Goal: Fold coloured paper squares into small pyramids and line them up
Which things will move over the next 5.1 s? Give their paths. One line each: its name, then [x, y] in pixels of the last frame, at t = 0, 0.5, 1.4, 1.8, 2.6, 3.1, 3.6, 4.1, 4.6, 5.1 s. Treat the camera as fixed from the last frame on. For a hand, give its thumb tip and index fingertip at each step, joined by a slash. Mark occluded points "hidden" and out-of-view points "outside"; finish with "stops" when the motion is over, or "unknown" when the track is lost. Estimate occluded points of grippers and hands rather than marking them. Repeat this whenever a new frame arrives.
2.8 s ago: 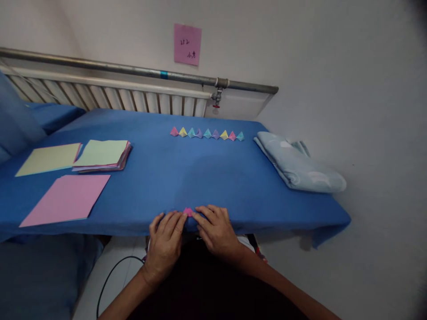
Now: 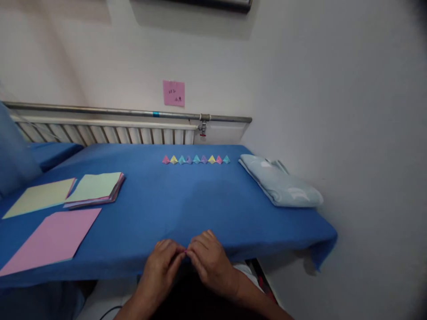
magenta origami paper pyramid: [185, 252] [176, 241] [181, 248] [181, 248] [183, 238] stops
left hand: [183, 251]/[184, 257] [174, 241]/[175, 238] [181, 247]/[180, 245] [180, 241]/[181, 246] [178, 235]/[180, 238] [173, 234]/[175, 238] [177, 231]/[176, 236] [180, 233]/[177, 236] [179, 234]/[177, 232] [176, 237]/[178, 233]
right hand: [191, 251]/[188, 255] [189, 242]/[184, 241] [192, 249]/[182, 248] [190, 247]/[183, 249] [189, 234]/[184, 238] [193, 233]/[189, 238] [197, 235]/[193, 241] [198, 234]/[195, 240] [197, 235]/[193, 240] [196, 234]/[191, 240]

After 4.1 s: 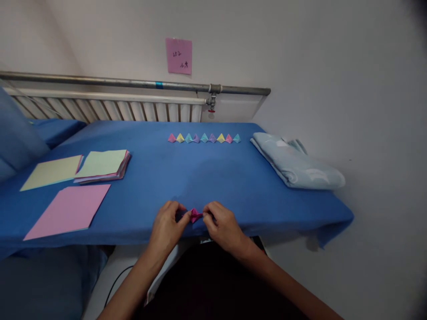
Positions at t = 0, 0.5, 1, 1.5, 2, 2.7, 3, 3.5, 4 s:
left hand: [190, 210]/[186, 213] [188, 211]/[186, 209] [185, 214]/[187, 211] [187, 213]/[190, 214] [190, 213]/[194, 213] [189, 212]/[193, 215] [188, 211]/[191, 214] [187, 209]/[192, 212] [190, 220]/[193, 216]
right hand: [208, 212]/[204, 217] [207, 213]/[203, 217] [205, 212]/[200, 217] [205, 212]/[199, 216] [204, 214]/[199, 217] [205, 215]/[200, 217] [205, 216]/[201, 218] [201, 216]/[200, 219] [201, 220]/[196, 220]

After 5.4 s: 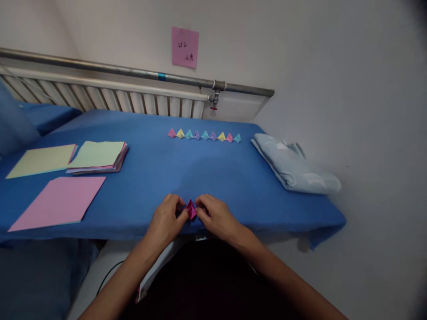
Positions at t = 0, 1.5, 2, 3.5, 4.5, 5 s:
left hand: [186, 207]/[185, 206] [181, 206]/[186, 208] [181, 208]/[190, 206] [189, 214]/[189, 217] [182, 213]/[187, 217] [185, 204]/[186, 207]

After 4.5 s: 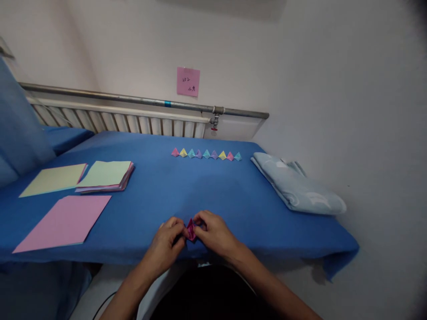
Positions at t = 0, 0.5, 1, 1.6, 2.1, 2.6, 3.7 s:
magenta origami paper pyramid: [191, 231] [192, 229] [192, 227] [192, 228] [191, 229] [193, 228] [227, 188]
left hand: [183, 235]/[189, 239] [186, 224]/[187, 228] [184, 222]/[187, 227] [181, 221]/[184, 217] [173, 215]/[179, 212] [175, 216]/[179, 213] [201, 199]/[205, 203]
right hand: [196, 227]/[192, 225] [198, 223]/[196, 228] [197, 221]/[195, 225] [204, 238]/[200, 240] [199, 242]/[194, 239] [199, 239]/[194, 241] [235, 193]/[231, 195]

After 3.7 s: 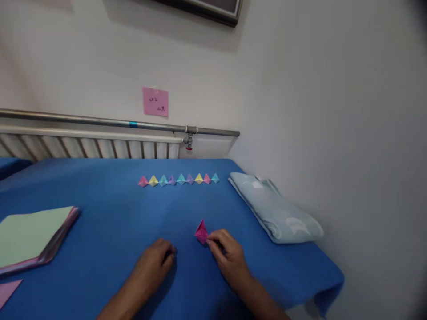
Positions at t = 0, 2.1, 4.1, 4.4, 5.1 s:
magenta origami paper pyramid: [202, 233] [224, 178] stops
right hand: [211, 239]/[206, 243] [227, 179]/[224, 180] [226, 182]/[225, 177] [228, 185]/[226, 184] [228, 191]/[226, 191]

